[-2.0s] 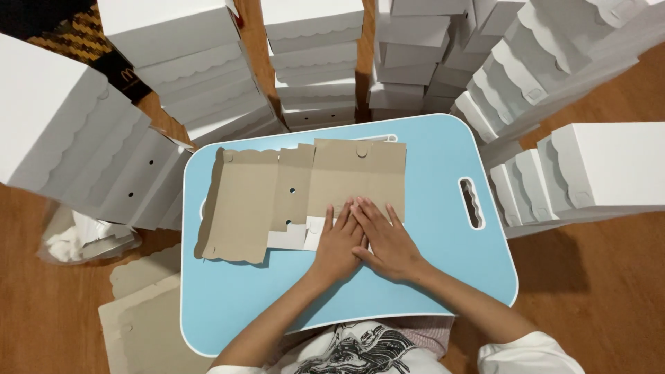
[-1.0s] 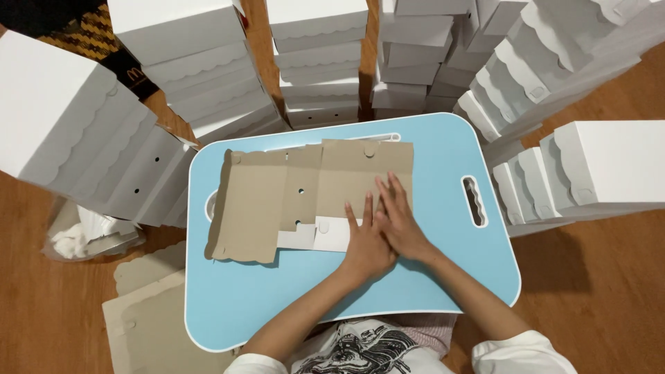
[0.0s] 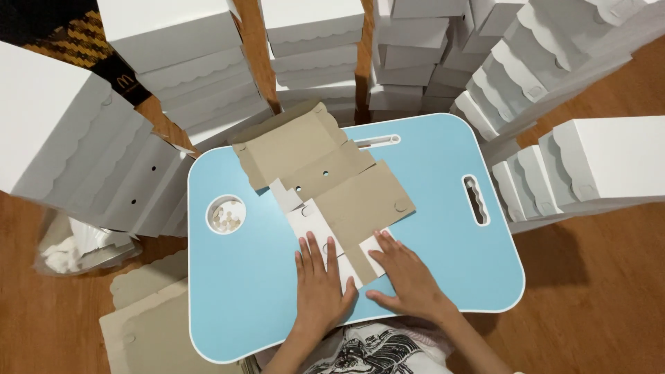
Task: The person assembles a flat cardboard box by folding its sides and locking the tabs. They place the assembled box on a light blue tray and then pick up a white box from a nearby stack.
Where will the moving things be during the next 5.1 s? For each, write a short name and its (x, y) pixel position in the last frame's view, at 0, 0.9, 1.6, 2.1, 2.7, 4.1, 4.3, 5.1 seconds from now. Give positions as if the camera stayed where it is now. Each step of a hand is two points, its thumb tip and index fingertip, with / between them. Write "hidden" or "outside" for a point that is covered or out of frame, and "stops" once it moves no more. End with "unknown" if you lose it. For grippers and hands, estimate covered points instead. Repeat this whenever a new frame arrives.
brown and white foldable cardboard box: (322, 195) (327, 191) (341, 186) (337, 187) (332, 185) (344, 193) (343, 194) (338, 199)
left hand: (350, 279)/(330, 238) (359, 260)/(326, 223) (365, 260)/(325, 197) (361, 259)/(328, 200) (366, 260)/(325, 200) (311, 248)/(302, 194) (344, 244)/(316, 189) (324, 228)/(310, 193)
right hand: (366, 294)/(369, 251) (352, 305)/(371, 252) (398, 254)/(435, 221) (340, 229)/(365, 191) (328, 182)/(357, 154) (289, 321)/(286, 274) (279, 316)/(297, 295) (375, 249)/(378, 218)

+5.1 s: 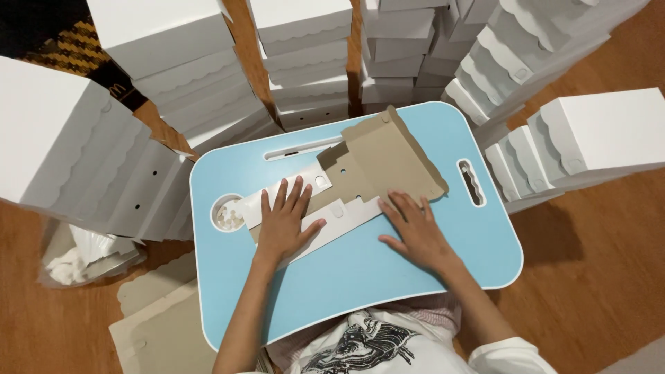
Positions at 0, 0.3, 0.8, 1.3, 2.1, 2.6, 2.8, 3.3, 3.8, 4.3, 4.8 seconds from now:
left hand: (327, 220)/(311, 188) (326, 222)/(313, 189) (325, 223)/(313, 189) (326, 224)/(314, 190) (341, 216)/(306, 167) (349, 197)/(334, 164) (349, 179)/(332, 164) (359, 151)/(345, 133) (360, 163)/(362, 150) (368, 148)/(367, 146) (377, 149)/(380, 134)
right hand: (377, 237)/(378, 207) (406, 220)/(399, 215) (374, 215)/(357, 201) (329, 210)/(319, 187) (354, 218)/(358, 182) (351, 219)/(350, 188) (346, 217)/(349, 190) (345, 221)/(347, 193) (351, 215)/(360, 186) (375, 174)/(381, 150) (379, 219)/(358, 186)

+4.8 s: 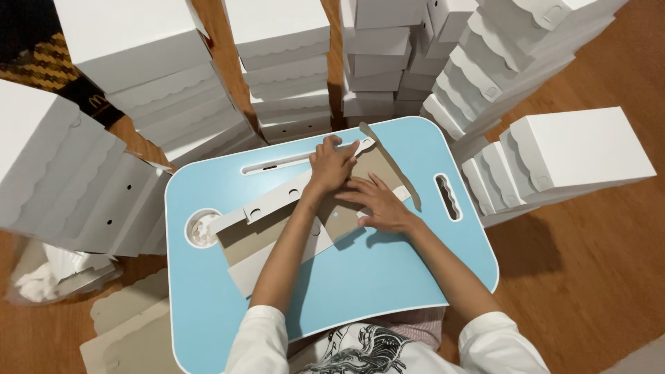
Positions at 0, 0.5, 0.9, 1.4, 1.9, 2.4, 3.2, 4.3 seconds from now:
left hand: (355, 158)/(358, 143) (357, 161)/(359, 145) (357, 161)/(358, 150) (354, 164)/(358, 146) (355, 164)/(358, 144) (364, 165)/(359, 144) (383, 166)/(376, 142) (381, 178)/(374, 157)
right hand: (353, 230)/(334, 196) (323, 227)/(327, 212) (319, 252)/(323, 241) (335, 227)/(323, 206) (346, 204)/(332, 174) (370, 203)/(371, 172) (419, 200)/(413, 192) (382, 173)/(380, 164)

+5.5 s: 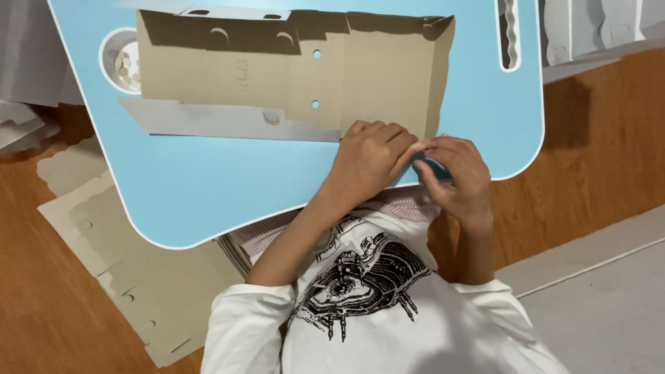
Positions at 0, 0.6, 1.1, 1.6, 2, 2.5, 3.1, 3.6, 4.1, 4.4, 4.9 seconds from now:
brown and white foldable cardboard box: (301, 80) (311, 86) (313, 91) (315, 88) (314, 91) (316, 106) (386, 27) (387, 46) (371, 59) (369, 65) (365, 58)
left hand: (420, 147)/(412, 144) (419, 149)/(422, 148) (427, 148)/(426, 149) (429, 152)/(429, 153) (425, 156)/(424, 157) (411, 189)/(408, 184) (293, 134)/(302, 126) (308, 174)/(303, 171) (325, 173)/(325, 170) (315, 184)/(313, 179) (326, 207)/(317, 179)
right hand: (413, 162)/(424, 154) (418, 162)/(426, 167) (422, 161)/(423, 163) (425, 158)/(424, 159) (426, 153)/(424, 162) (476, 113)/(455, 106) (417, 181)/(409, 172) (325, 170)/(322, 163) (331, 189)/(337, 193) (328, 195)/(335, 203) (325, 174)/(327, 181)

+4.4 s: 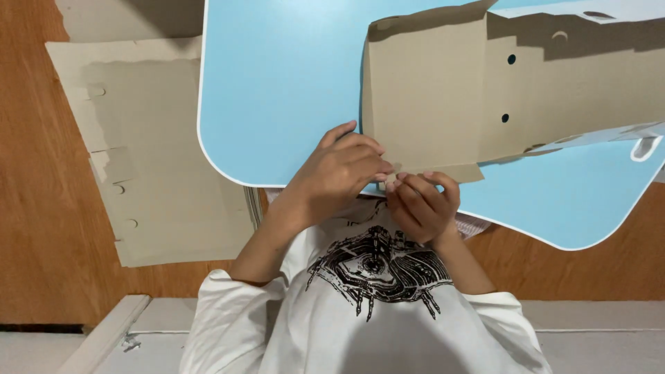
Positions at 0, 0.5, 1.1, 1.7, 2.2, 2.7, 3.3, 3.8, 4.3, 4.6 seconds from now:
brown and white foldable cardboard box: (519, 88) (519, 79) (423, 57) (443, 65) (450, 69) (444, 69) (445, 69) (442, 74) (425, 66) (424, 73)
left hand: (389, 177)/(386, 170) (384, 201)/(394, 174) (269, 121)/(290, 80) (420, 128)/(425, 138) (511, 158)/(509, 141) (528, 146)/(542, 138) (519, 149)/(536, 147) (495, 164)/(535, 163) (387, 160)/(398, 106) (380, 152)/(387, 138)
right hand: (390, 191)/(390, 199) (397, 169)/(399, 177) (542, 153)/(640, 111) (562, 145)/(566, 139) (526, 160)/(507, 146) (518, 155)/(510, 162) (522, 158)/(512, 163) (546, 157)/(543, 168) (482, 169)/(493, 138) (448, 152)/(440, 149)

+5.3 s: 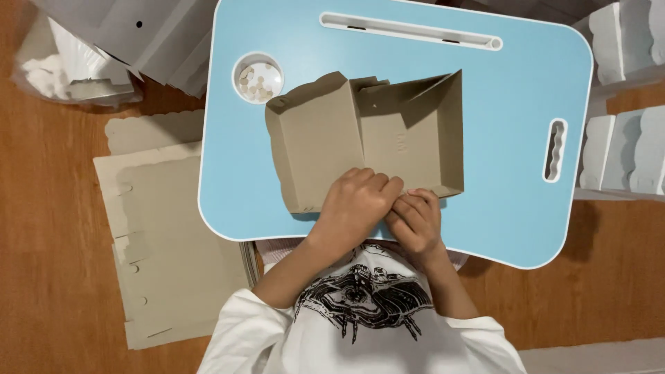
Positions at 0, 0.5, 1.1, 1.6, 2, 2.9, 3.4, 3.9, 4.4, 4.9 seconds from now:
brown and white foldable cardboard box: (367, 140) (378, 139) (380, 133) (408, 127) (432, 109) (442, 105) (422, 101) (424, 102) stops
left hand: (388, 188)/(392, 193) (386, 192)/(401, 191) (372, 206)/(404, 183) (339, 130)/(340, 135) (392, 202)/(389, 184) (360, 186)/(363, 185) (366, 184)/(372, 182) (387, 179)/(381, 177) (375, 189)/(382, 178) (368, 188)/(387, 175)
right hand: (381, 208)/(385, 216) (387, 203)/(387, 214) (397, 190)/(405, 184) (472, 183)/(442, 172) (411, 180)/(417, 176) (480, 145)/(481, 146) (408, 173)/(414, 155) (387, 190)/(381, 188) (384, 193)/(382, 194) (383, 188)/(383, 193)

